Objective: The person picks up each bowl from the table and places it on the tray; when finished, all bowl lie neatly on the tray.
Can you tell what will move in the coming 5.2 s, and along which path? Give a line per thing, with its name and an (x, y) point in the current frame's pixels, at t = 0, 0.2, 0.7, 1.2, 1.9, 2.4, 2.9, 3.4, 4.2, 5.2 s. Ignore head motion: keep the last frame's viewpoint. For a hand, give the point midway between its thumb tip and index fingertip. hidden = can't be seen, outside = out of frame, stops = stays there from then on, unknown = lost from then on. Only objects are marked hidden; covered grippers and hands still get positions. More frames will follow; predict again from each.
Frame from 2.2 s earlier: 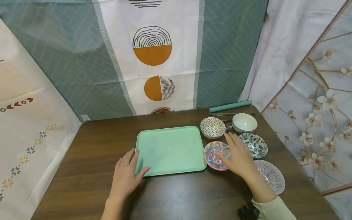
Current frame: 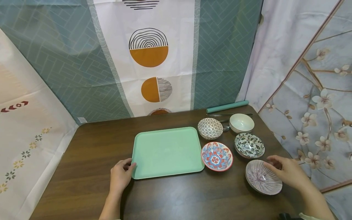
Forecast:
purple striped bowl: (264, 177) (264, 177) (263, 174) (263, 176) (251, 162) (228, 150) (210, 143) (192, 141) (168, 136) (146, 135)
right hand: (264, 162) (262, 163) (263, 162) (266, 163) (254, 150) (233, 140) (215, 134) (198, 133) (176, 131) (155, 130)

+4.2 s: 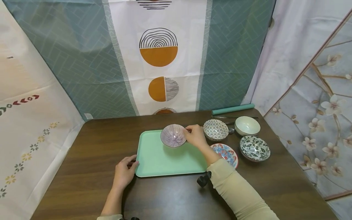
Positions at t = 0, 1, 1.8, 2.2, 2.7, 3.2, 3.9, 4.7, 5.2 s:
purple striped bowl: (174, 136) (152, 133) (149, 132) stops
right hand: (182, 131) (160, 129) (167, 130) (178, 130) (189, 132) (206, 130) (236, 130) (261, 141) (263, 146)

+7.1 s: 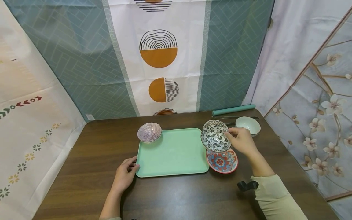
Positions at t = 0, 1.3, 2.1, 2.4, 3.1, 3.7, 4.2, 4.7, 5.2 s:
green leaf-patterned bowl: (216, 139) (176, 151) (156, 158) (150, 160) stops
right hand: (224, 133) (185, 146) (164, 152) (158, 153) (171, 144) (189, 135) (203, 131) (216, 128) (229, 125)

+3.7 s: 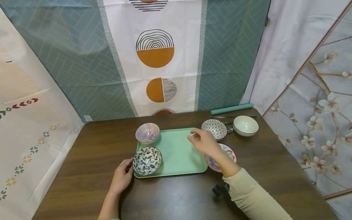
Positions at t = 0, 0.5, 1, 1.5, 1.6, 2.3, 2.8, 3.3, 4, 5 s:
white bowl with dark rim: (245, 126) (245, 126) (245, 126) (245, 126) (245, 126) (245, 126) (246, 125) (245, 127) (244, 126) (216, 121)
right hand: (187, 135) (201, 131) (213, 128) (227, 125) (229, 124) (253, 123) (256, 127) (256, 128) (255, 124) (224, 116)

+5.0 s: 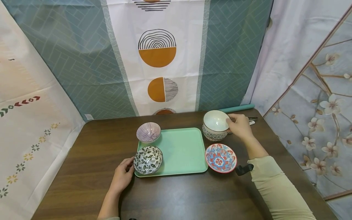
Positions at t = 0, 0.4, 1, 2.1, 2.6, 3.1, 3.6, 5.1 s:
white bowl with dark rim: (217, 122) (201, 125) (188, 130) stops
lattice-patterned bowl: (215, 133) (215, 133) (215, 133) (215, 133) (215, 133) (215, 133) (217, 129) (186, 129)
right hand: (226, 116) (210, 119) (196, 125) (200, 121) (215, 117) (224, 122) (224, 128) (194, 126)

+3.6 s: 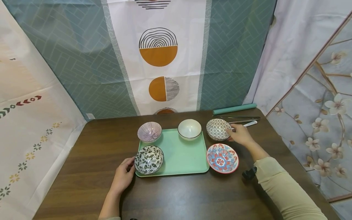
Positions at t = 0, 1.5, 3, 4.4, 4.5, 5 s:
lattice-patterned bowl: (219, 130) (187, 129) (173, 140) stops
right hand: (226, 128) (195, 125) (181, 136) (187, 135) (192, 133) (214, 133)

